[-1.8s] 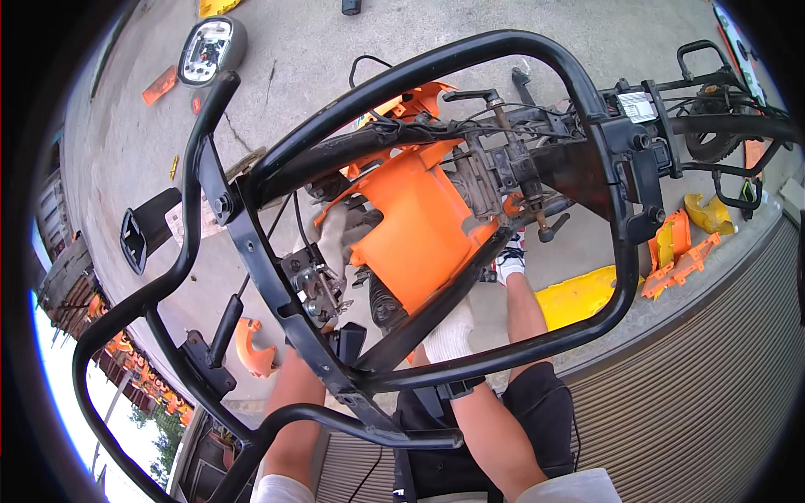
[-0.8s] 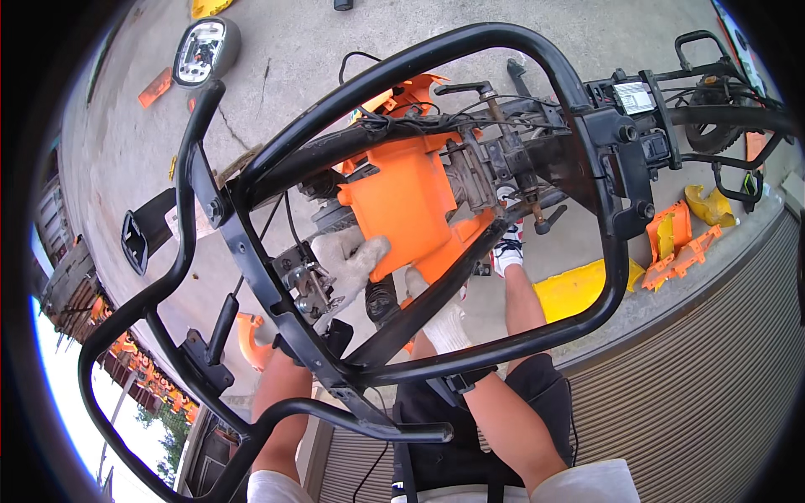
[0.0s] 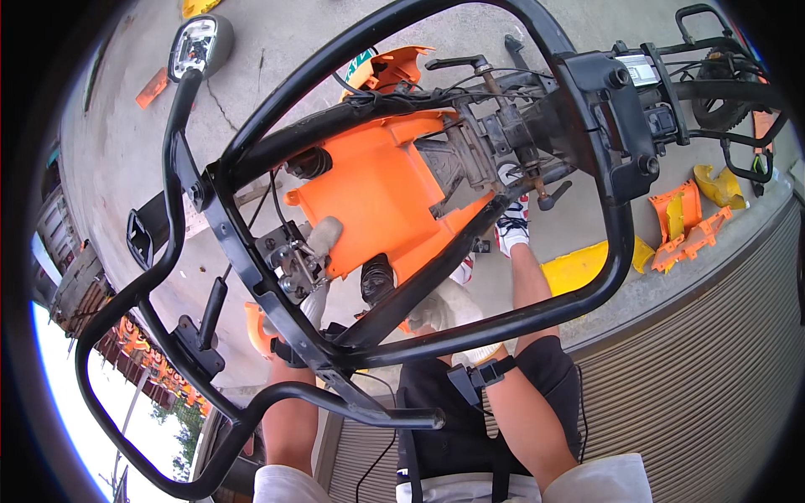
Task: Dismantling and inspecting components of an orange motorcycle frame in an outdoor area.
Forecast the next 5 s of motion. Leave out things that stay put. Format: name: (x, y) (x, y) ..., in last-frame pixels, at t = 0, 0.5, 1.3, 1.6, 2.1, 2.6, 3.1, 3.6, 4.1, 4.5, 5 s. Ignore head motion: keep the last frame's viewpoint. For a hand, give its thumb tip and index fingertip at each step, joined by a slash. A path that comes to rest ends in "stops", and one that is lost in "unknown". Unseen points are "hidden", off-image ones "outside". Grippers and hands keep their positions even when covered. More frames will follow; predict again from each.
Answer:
orange plastic rear fender: (372, 201) (368, 208) (387, 176) stops
left hand: (325, 250)/(325, 249) (334, 254)/(334, 253) (363, 436)/(368, 432) (327, 454)/(333, 443) outside unknown
right hand: (427, 295)/(407, 288) (415, 295)/(406, 301) (670, 376)/(663, 370) (673, 375)/(668, 360) unknown

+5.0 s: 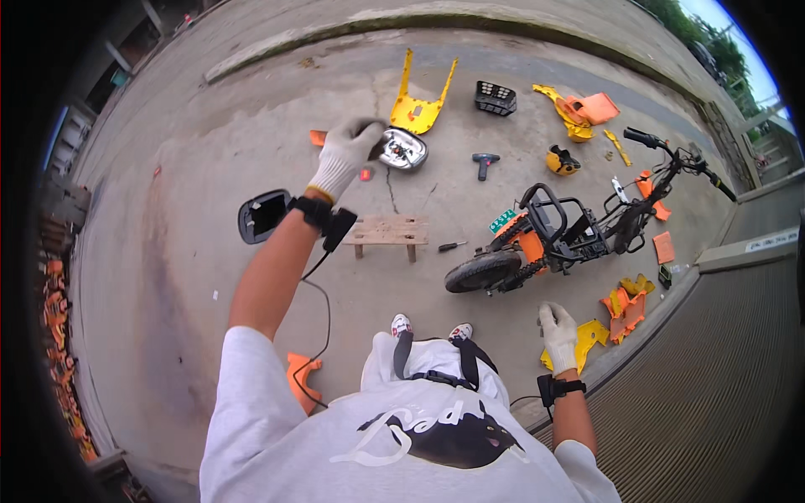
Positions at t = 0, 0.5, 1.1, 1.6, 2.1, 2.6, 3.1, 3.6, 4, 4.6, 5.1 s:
left hand: (375, 130)/(382, 130) outside (571, 123)/(576, 125) (386, 254)/(388, 250) (290, 347)/(290, 349) (423, 226)/(426, 228) (413, 264)/(414, 263) (393, 251)/(396, 252) (297, 277)/(299, 279) (317, 341)/(318, 343) (330, 340)/(331, 343)
right hand: (542, 309)/(540, 310) (350, 307)/(365, 297) (260, 272)/(259, 272) (442, 287)/(443, 277) (550, 417)/(550, 419) (555, 355)/(551, 354) (564, 357)/(559, 357) (575, 323)/(570, 320) (585, 351)/(579, 347) (522, 388)/(519, 390) (534, 369)/(531, 369)

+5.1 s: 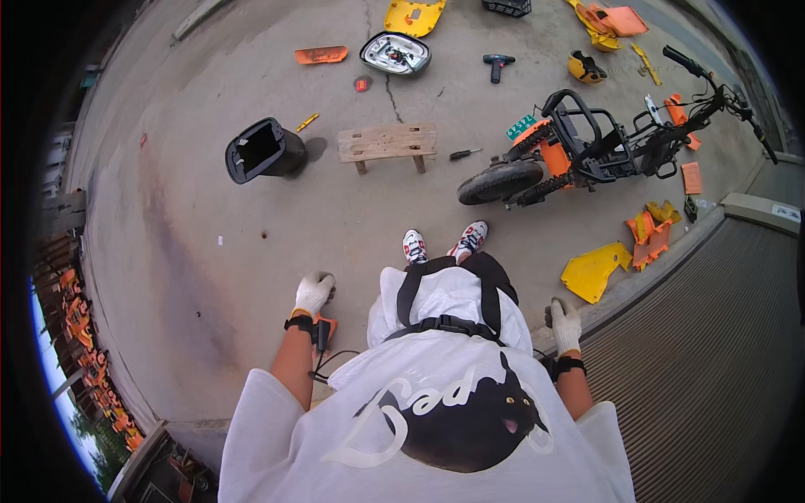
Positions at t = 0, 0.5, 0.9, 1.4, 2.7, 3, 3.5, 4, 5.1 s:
left hand: (331, 277)/(333, 280) (343, 147)/(350, 146) outside (521, 8)/outside (342, 364)/(336, 367) (344, 347)/(341, 348) (349, 348)/(346, 356) (339, 331)/(322, 343) (344, 393)/(338, 399)
right hand: (555, 302)/(552, 301) (582, 253)/(579, 256) (519, 168)/(497, 139) (459, 115)/(448, 112) (569, 205)/(565, 204) (566, 210)/(562, 210) (573, 232)/(569, 233) (572, 250)/(568, 256) (565, 254)/(562, 259)

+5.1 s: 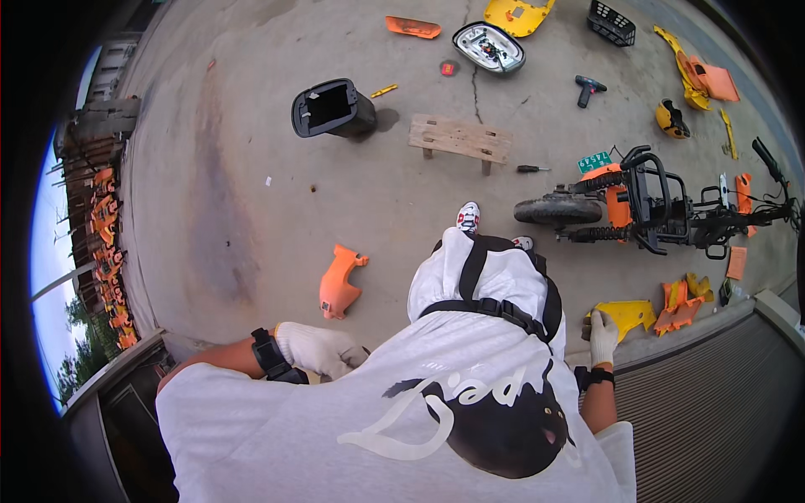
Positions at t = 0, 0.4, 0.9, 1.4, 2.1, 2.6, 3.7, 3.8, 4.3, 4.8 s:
left hand: (357, 391)/(349, 392) (367, 380)/(362, 385) (368, 333)/(371, 342) (371, 330)/(361, 341) (338, 370)/(326, 371) (339, 366)/(330, 372) (366, 190)/(349, 204) (388, 176)/(373, 190) (554, 260)/(550, 254) (414, 179)/(408, 180)
right hand: (596, 310)/(591, 312) (595, 310)/(590, 312) (595, 312)/(590, 314) (552, 249)/(549, 241) (374, 341)/(382, 331) (375, 336)/(385, 327) (544, 197)/(539, 209) (568, 198)/(559, 209) (565, 338)/(559, 340) (606, 324)/(601, 319)

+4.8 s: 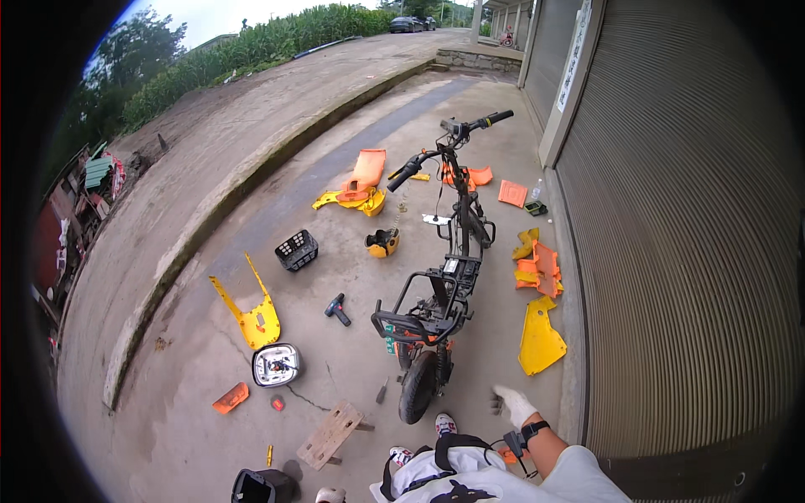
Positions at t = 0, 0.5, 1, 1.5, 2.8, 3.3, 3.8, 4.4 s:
left hand: (339, 485)/(339, 489) (384, 443)/(385, 449) (396, 414)/(389, 411) (414, 326)/(389, 318) (371, 346)/(366, 346) (365, 348)/(358, 350) (372, 346)/(359, 346) (371, 344)/(363, 348)
right hand: (499, 384)/(495, 388) (530, 322)/(517, 324) (626, 377)/(620, 383) (621, 339)/(618, 338) (581, 360)/(578, 368) (593, 350)/(591, 357) (590, 339)/(588, 345) (589, 344)/(588, 351)

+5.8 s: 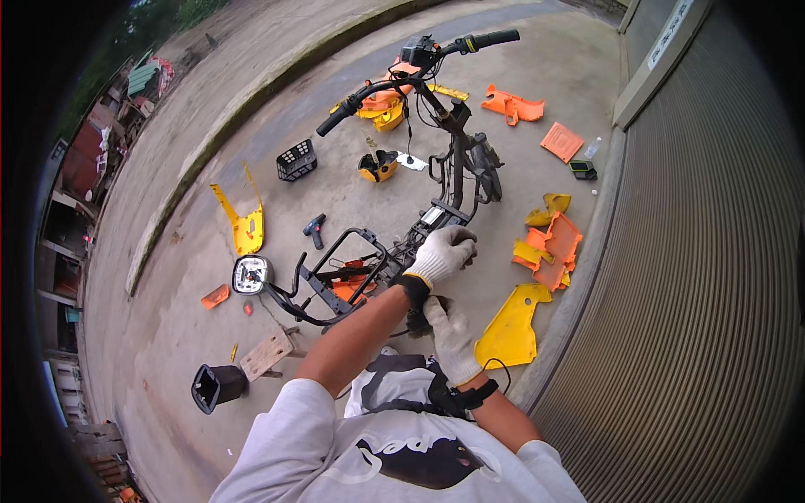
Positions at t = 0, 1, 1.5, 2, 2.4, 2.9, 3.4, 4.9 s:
left hand: (466, 248)/(471, 244) (409, 273)/(417, 282) (416, 272)/(424, 280) (336, 303)/(336, 308) (287, 307)/(267, 301) (290, 305)/(276, 304) (284, 306)/(270, 300) (359, 351)/(353, 349)
right hand: (428, 301)/(422, 303) (405, 330)/(401, 339) (395, 326)/(391, 336) (508, 328)/(506, 330) (523, 391)/(521, 395) (509, 387)/(505, 391) (509, 390)/(506, 393) (389, 316)/(388, 326)

